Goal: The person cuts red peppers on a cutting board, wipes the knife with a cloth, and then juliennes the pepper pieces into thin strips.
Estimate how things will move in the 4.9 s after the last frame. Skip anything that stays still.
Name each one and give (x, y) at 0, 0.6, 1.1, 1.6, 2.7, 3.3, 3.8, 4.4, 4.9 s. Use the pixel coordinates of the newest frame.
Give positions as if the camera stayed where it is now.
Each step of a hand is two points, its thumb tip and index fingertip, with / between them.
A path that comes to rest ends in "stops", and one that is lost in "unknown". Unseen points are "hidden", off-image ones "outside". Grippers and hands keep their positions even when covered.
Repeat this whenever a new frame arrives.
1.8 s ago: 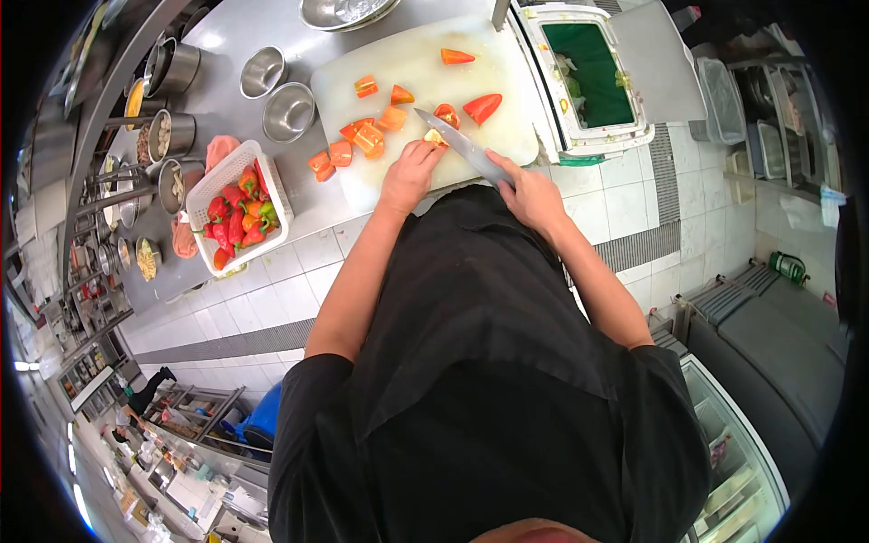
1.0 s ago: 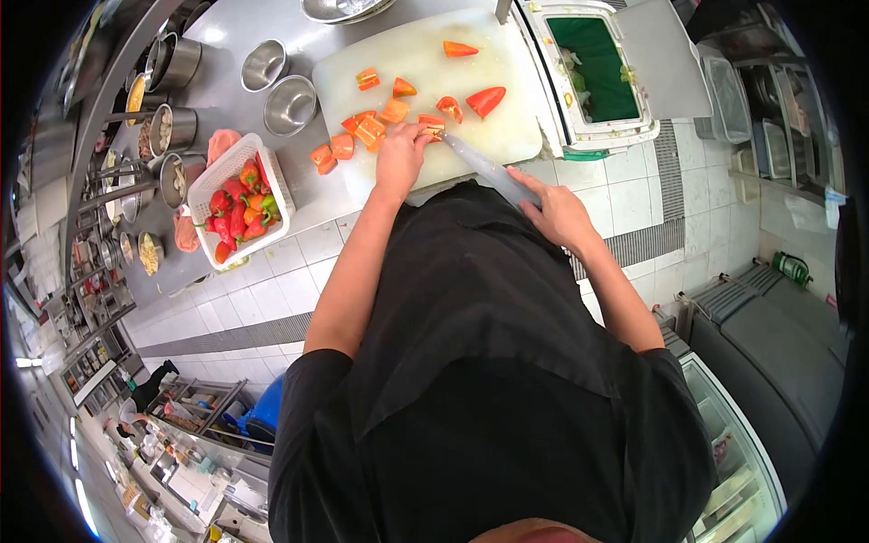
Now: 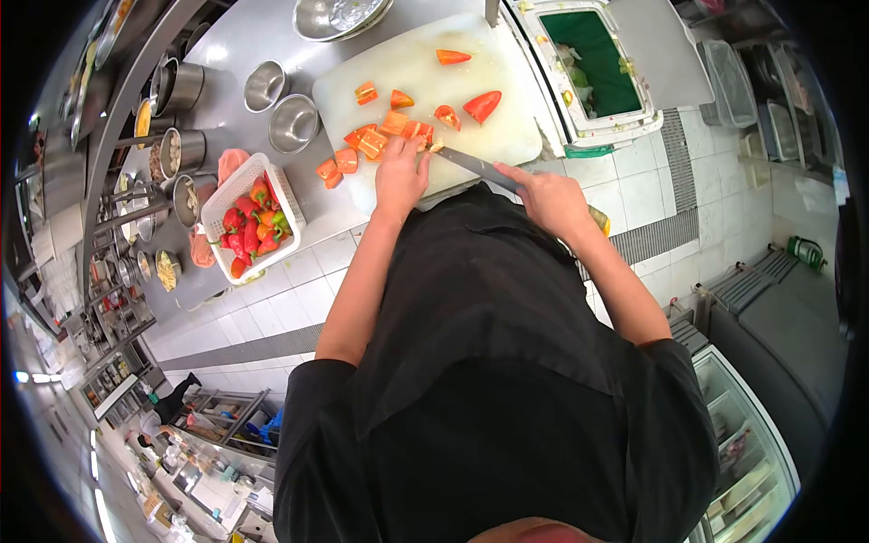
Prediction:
chef's knife: (481, 167) (473, 168) (482, 164) (532, 145) (501, 173) (497, 166) (501, 195) (596, 109) (539, 139)
orange pepper piece: (447, 117) (447, 117) (452, 121) (458, 125) (456, 130) hidden hidden (417, 114) (417, 114)
left hand: (419, 148)/(419, 139) (421, 148)/(415, 149) (474, 80)/(466, 42) (461, 123)/(454, 105) (449, 147)/(449, 138) (468, 117)/(453, 100) (474, 113)/(490, 103) (357, 162)/(354, 147) (237, 243)/(227, 241)
right hand: (523, 190)/(501, 163) (519, 188)/(498, 162) (524, 185)/(501, 156) (559, 185)/(555, 147) (531, 201)/(517, 167) (531, 190)/(514, 157) (547, 218)/(550, 207) (613, 157)/(613, 133) (563, 181)/(565, 162)

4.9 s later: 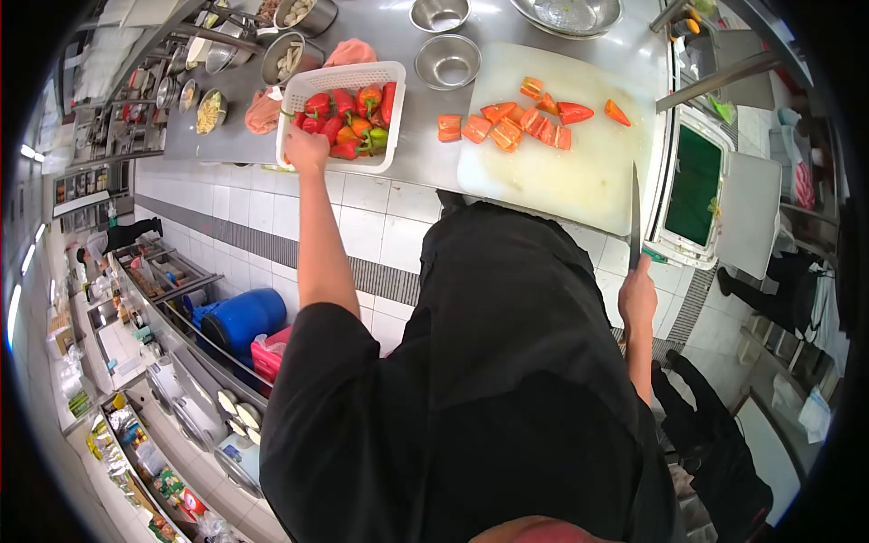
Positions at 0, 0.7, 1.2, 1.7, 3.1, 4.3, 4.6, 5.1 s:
chef's knife: (635, 224) (640, 210) (614, 235) (604, 205) (625, 222) (608, 197) (606, 215) (599, 196)
red pepper: (311, 126) (576, 180) (590, 188) (587, 175) (599, 179) (581, 177) (582, 176) (574, 189)
left hand: (310, 129)/(300, 121) (576, 188)/(582, 167) (594, 192)/(603, 178) (591, 180)/(600, 165) (595, 193)/(602, 168) (570, 182)/(584, 168) (568, 175)/(581, 167) (558, 187)/(571, 184)
right hand: (632, 268)/(642, 255) (634, 261)/(642, 254) (619, 293)/(624, 283) (612, 258)/(615, 251) (628, 277)/(633, 268) (618, 255)/(622, 239) (625, 274)/(626, 262) (619, 247)/(620, 233)

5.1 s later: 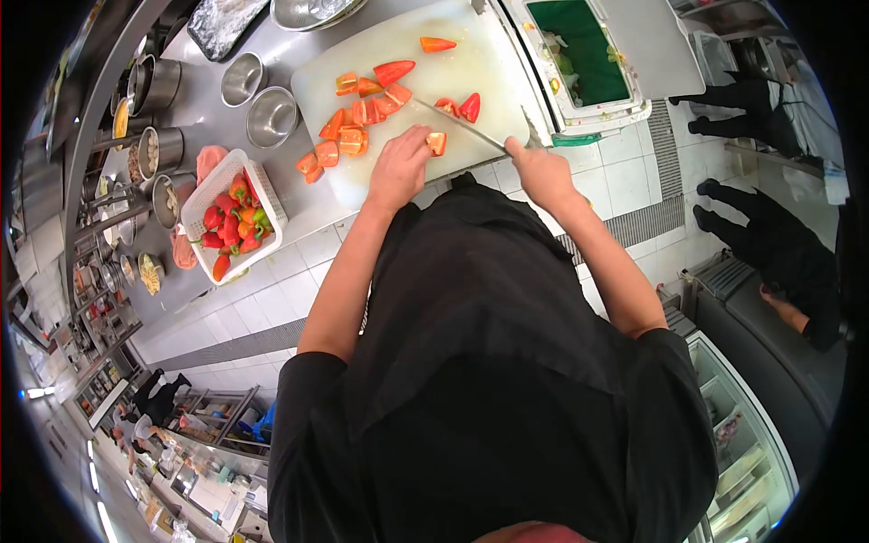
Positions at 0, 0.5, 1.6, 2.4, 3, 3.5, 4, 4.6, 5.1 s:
chef's knife: (471, 129) (492, 151) (478, 160) (467, 165) (505, 155) (501, 162) (494, 165) (491, 165) (525, 132)
red pepper: (436, 143) (450, 136) (448, 139) (422, 133) (402, 129) (402, 129) (402, 129) hidden hidden
red pepper piece: (447, 107) (454, 93) (454, 93) (454, 93) (453, 126) (450, 127) (448, 130) (422, 132) hidden
left hand: (420, 152)/(428, 142) (439, 156)/(448, 145) (441, 151)/(444, 134) (456, 48)/(445, 32) (449, 137)/(446, 129) (443, 136)/(446, 121) (448, 138)/(451, 123) (470, 33)/(461, 14) (404, 119)/(416, 99)
right hand: (524, 161)/(516, 147) (535, 190)/(518, 150) (513, 194)/(498, 158) (508, 191)/(485, 156) (536, 193)/(525, 152) (526, 194)/(515, 154) (523, 203)/(512, 162) (524, 202)/(514, 163) (549, 178)/(555, 166)

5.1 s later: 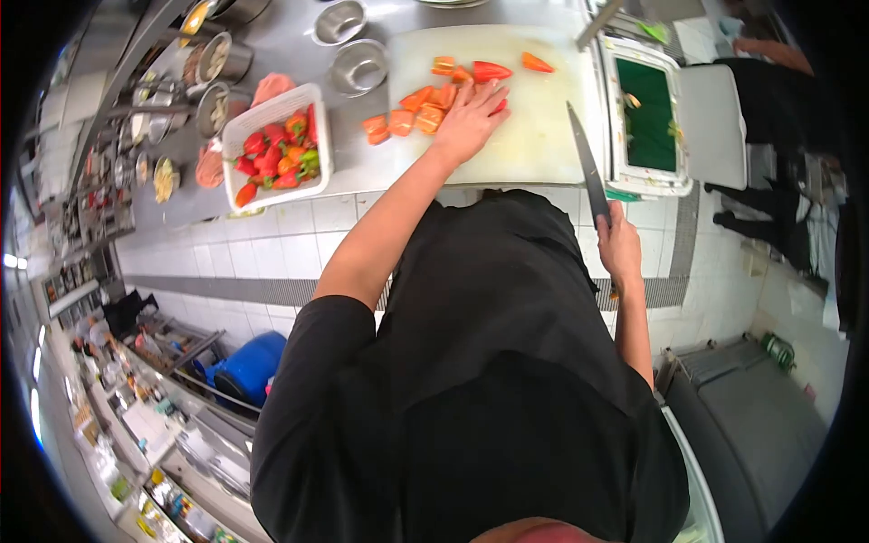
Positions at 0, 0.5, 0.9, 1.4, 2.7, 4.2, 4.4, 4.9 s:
chef's knife: (589, 170) (567, 148) (568, 146) (566, 144) (576, 177) (569, 179) (564, 172) (561, 153)
slender red pepper: (247, 166) (247, 166) (245, 164) (229, 141) (546, 139) (541, 139) (541, 138) (526, 144)
left hand: (489, 117)/(505, 104) (255, 166)/(249, 159) (252, 162)/(241, 168) (240, 138)/(218, 140) (546, 138)/(553, 130) (542, 144)/(540, 130) (540, 145)/(540, 130) (524, 151)/(526, 138)
right hand: (597, 216)/(604, 208) (580, 192)/(588, 179) (579, 192)/(588, 177) (582, 193)/(590, 182) (599, 233)/(599, 225) (597, 235)/(596, 223) (588, 229)/(589, 217) (591, 207)/(588, 191)

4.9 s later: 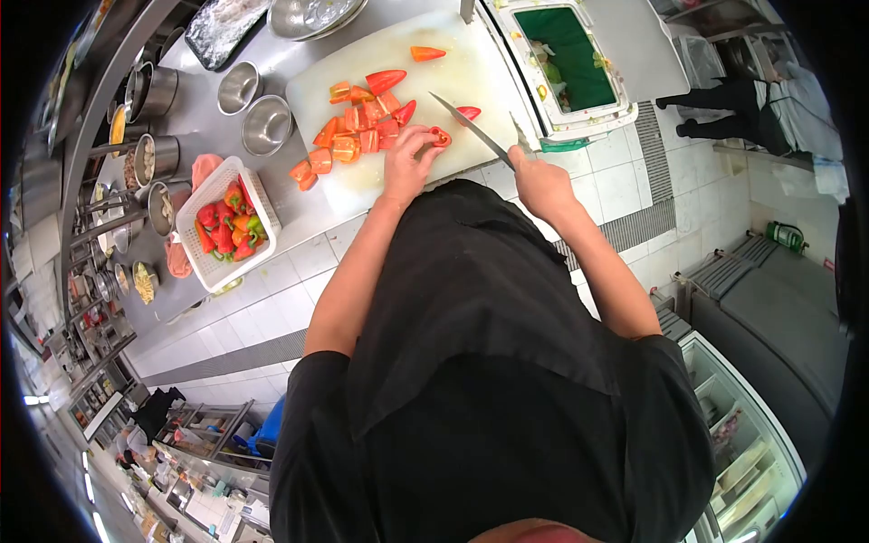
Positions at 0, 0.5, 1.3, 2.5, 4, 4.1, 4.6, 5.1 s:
chef's knife: (478, 132) (484, 163) (495, 135) (474, 152) (504, 158) (501, 158) (491, 146) (491, 173)
red pepper piece: hidden hidden (444, 104) (444, 104) (455, 127) (454, 126) (450, 125) (445, 126)
right hand: (528, 173)/(519, 158) (535, 199)/(527, 187) (524, 179)/(521, 138) (516, 183)/(496, 151) (539, 197)/(530, 158) (537, 196)/(527, 158) (525, 180)/(511, 144) (517, 206)/(508, 169)

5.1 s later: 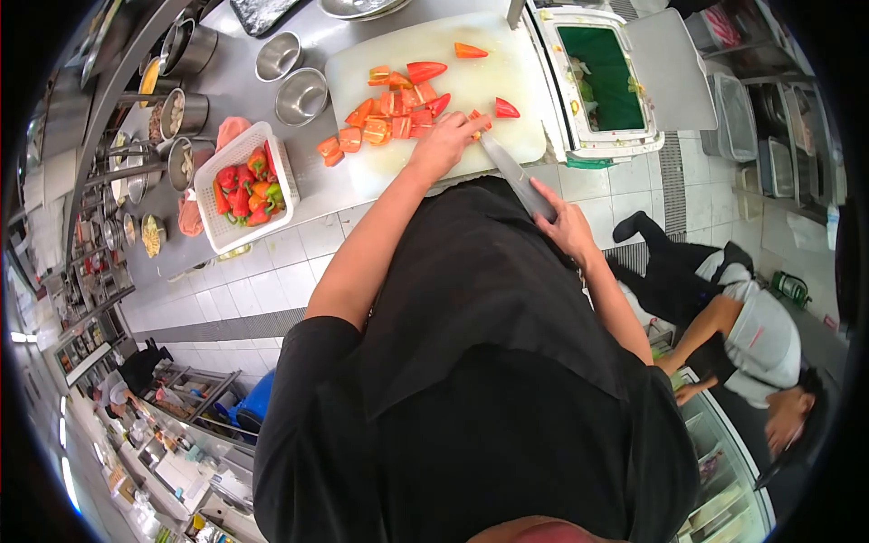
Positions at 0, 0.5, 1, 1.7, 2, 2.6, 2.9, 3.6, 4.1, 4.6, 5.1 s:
chef's knife: (516, 176) (516, 175) (529, 165) (512, 89) (420, 96) (601, 123) (528, 114) (580, 104) (519, 119) (515, 146) (485, 135)
orange-red pepper: (220, 198) (220, 198) (220, 198) (220, 198) (220, 198) (220, 198) (222, 190) (382, 135) (447, 128) (464, 134) (467, 133)
large red pepper tip: (425, 71) (425, 71) (425, 71) (425, 71) (379, 75) stops
orange pepper tip: (470, 50) (470, 50) (470, 50) (470, 50) (390, 60) stops
pile of pepper chunks: (390, 113) (390, 113) (390, 113) (380, 118) (361, 115) (373, 109) stops
left hand: (475, 135)/(484, 121) (473, 133)/(476, 125) (497, 74)/(505, 51) (458, 139)/(450, 101) (419, 123)/(410, 90) (210, 217)/(202, 219) (233, 190)/(216, 196) (389, 128)/(371, 114) (456, 130)/(453, 120) (472, 135)/(466, 121) (474, 134)/(468, 120)
right hand: (536, 212)/(533, 175) (544, 212)/(537, 174) (566, 205)/(575, 197) (526, 131)/(531, 119) (443, 132)/(446, 116) (597, 162)/(607, 152) (542, 157)/(548, 144) (592, 141)/(598, 135) (557, 158)/(553, 143) (566, 191)/(562, 179) (531, 173)/(527, 161)

